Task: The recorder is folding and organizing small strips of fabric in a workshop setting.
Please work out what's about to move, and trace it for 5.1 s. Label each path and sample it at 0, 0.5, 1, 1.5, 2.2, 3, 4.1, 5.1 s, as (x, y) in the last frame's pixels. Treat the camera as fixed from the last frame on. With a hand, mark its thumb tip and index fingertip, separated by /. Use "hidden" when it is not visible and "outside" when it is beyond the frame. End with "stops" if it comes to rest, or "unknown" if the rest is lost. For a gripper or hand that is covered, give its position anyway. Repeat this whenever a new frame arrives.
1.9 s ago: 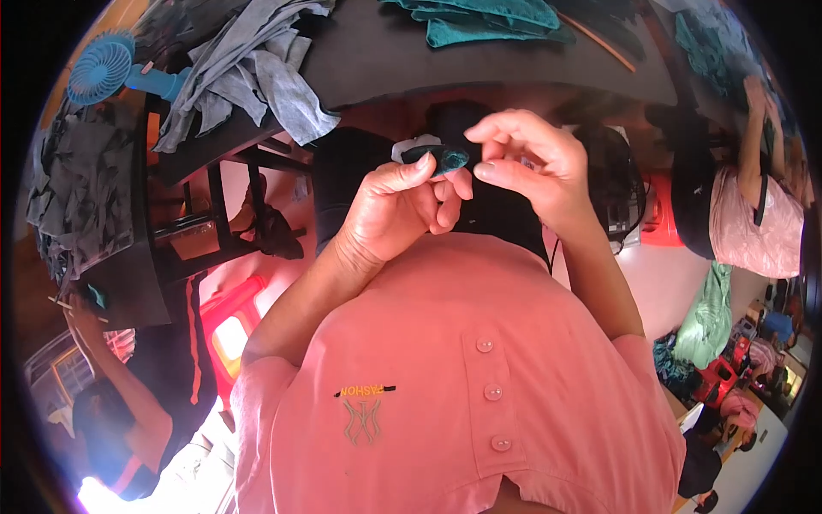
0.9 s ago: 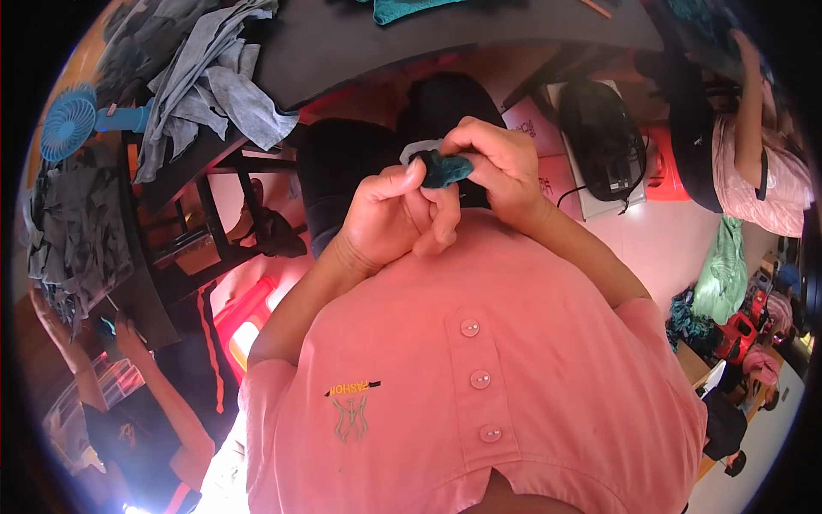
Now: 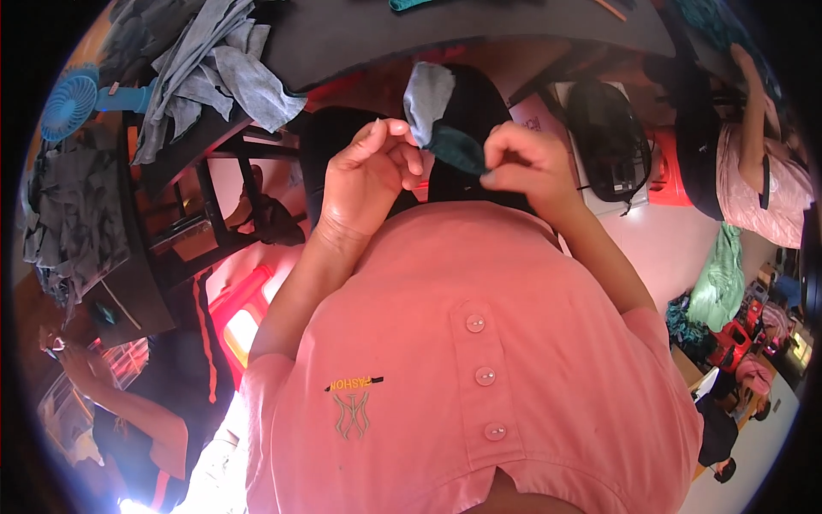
teal velvet fabric sleeve with grey reverse: (439, 134) (464, 149) (453, 152) (481, 137) (487, 127) (459, 127) (448, 125) (454, 132)
left hand: (374, 118)/(407, 129) (465, 166)/(463, 147) (449, 147)/(445, 138) (472, 164)/(471, 145) (463, 122)/(472, 135) (441, 138)/(439, 136) (439, 136)/(435, 125) (442, 153)/(445, 129)
right hand: (489, 180)/(498, 170) (490, 149)/(492, 145) (475, 154)/(487, 147) (498, 133)/(493, 115) (515, 142)/(497, 143) (471, 170)/(472, 171) (455, 164)/(464, 155) (472, 117)/(475, 130)

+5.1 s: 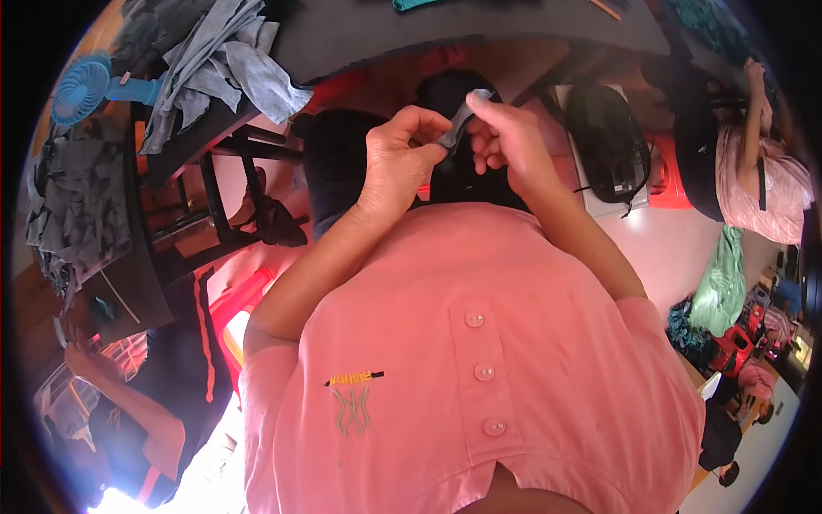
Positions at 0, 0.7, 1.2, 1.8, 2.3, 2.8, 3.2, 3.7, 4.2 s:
teal velvet fabric sleeve with grey reverse: (455, 130) (475, 115) (453, 108) (441, 124) (449, 134) (443, 143) (437, 136) (435, 135) (430, 125)
left hand: (443, 150)/(446, 127) (456, 125)/(467, 111) (431, 116)/(446, 104) (430, 126)/(449, 111) (438, 139)/(457, 121) (440, 148)/(449, 138) (434, 140)/(448, 129) (433, 143)/(451, 126) (429, 132)/(444, 111)
right hand: (472, 115)/(476, 128) (502, 89)/(496, 111) (465, 122)/(462, 120) (462, 125)/(466, 117) (471, 131)/(476, 128) (461, 150)/(466, 147) (450, 152)/(456, 146) (445, 156)/(453, 149) (465, 142)/(469, 134)

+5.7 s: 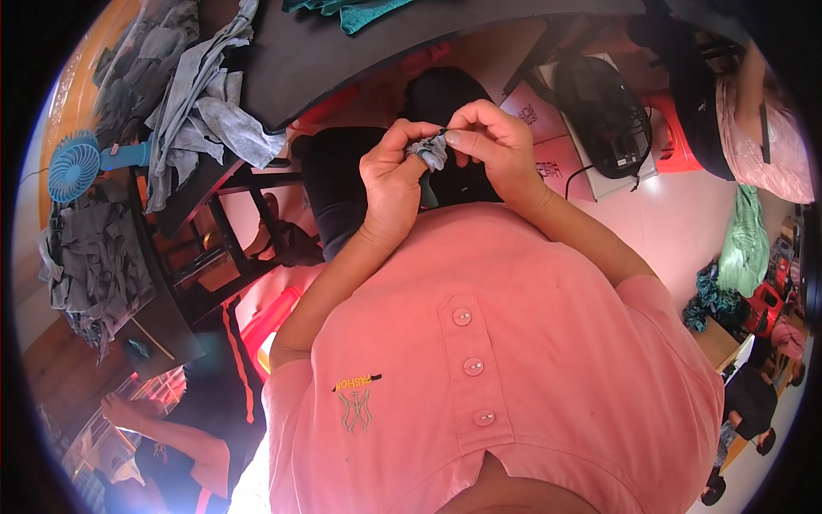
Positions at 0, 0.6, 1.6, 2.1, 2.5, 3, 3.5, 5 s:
teal velvet fabric sleeve with grey reverse: (429, 153) (421, 149) (407, 131) (466, 161) (413, 136) (388, 156) (373, 144) (396, 140)
left hand: (427, 155)/(437, 137) (421, 146)/(427, 129) (404, 136)/(401, 121) (461, 165)/(470, 176) (393, 163)/(445, 208) (384, 178)/(420, 181) (332, 146)/(408, 146) (353, 142)/(432, 161)
right hand: (451, 136)/(452, 134) (436, 125)/(441, 139) (428, 110)/(418, 102) (445, 124)/(442, 126) (411, 145)/(416, 142) (413, 144)/(396, 135) (424, 145)/(413, 140) (431, 138)/(423, 128)

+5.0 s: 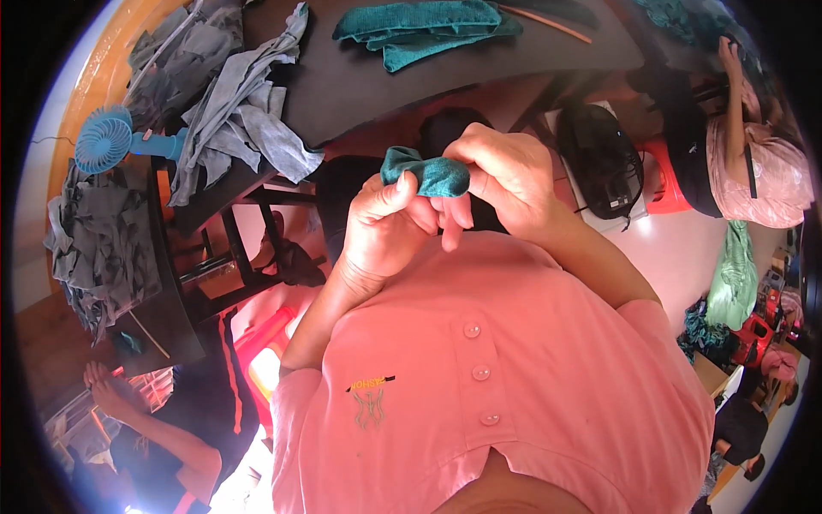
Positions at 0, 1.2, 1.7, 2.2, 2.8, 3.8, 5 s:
teal velvet fabric sleeve with grey reverse: (425, 172) (469, 177) (507, 159) (540, 123) (432, 3) (332, 26) (332, 26)
left hand: (394, 169)/(455, 193) (416, 162)/(457, 202) (451, 209)/(498, 202) (499, 179)/(510, 131) outside unknown
right hand: (456, 174)/(451, 164) (501, 202)/(517, 179) (552, 129)/(554, 128) (591, 108)/(588, 81) outside (361, 50)/(373, 44) (260, 27)/(247, 25)

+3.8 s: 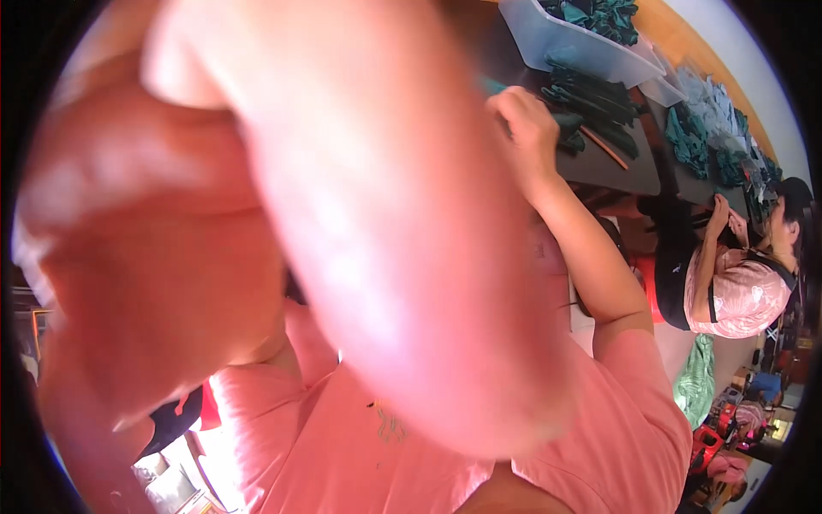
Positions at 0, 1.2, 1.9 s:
left hand: (233, 297)/outside (194, 499)/(282, 513) (372, 132)/(375, 118)
right hand: (476, 120)/(489, 121) (392, 51)/(383, 42) (415, 6)/(424, 18)

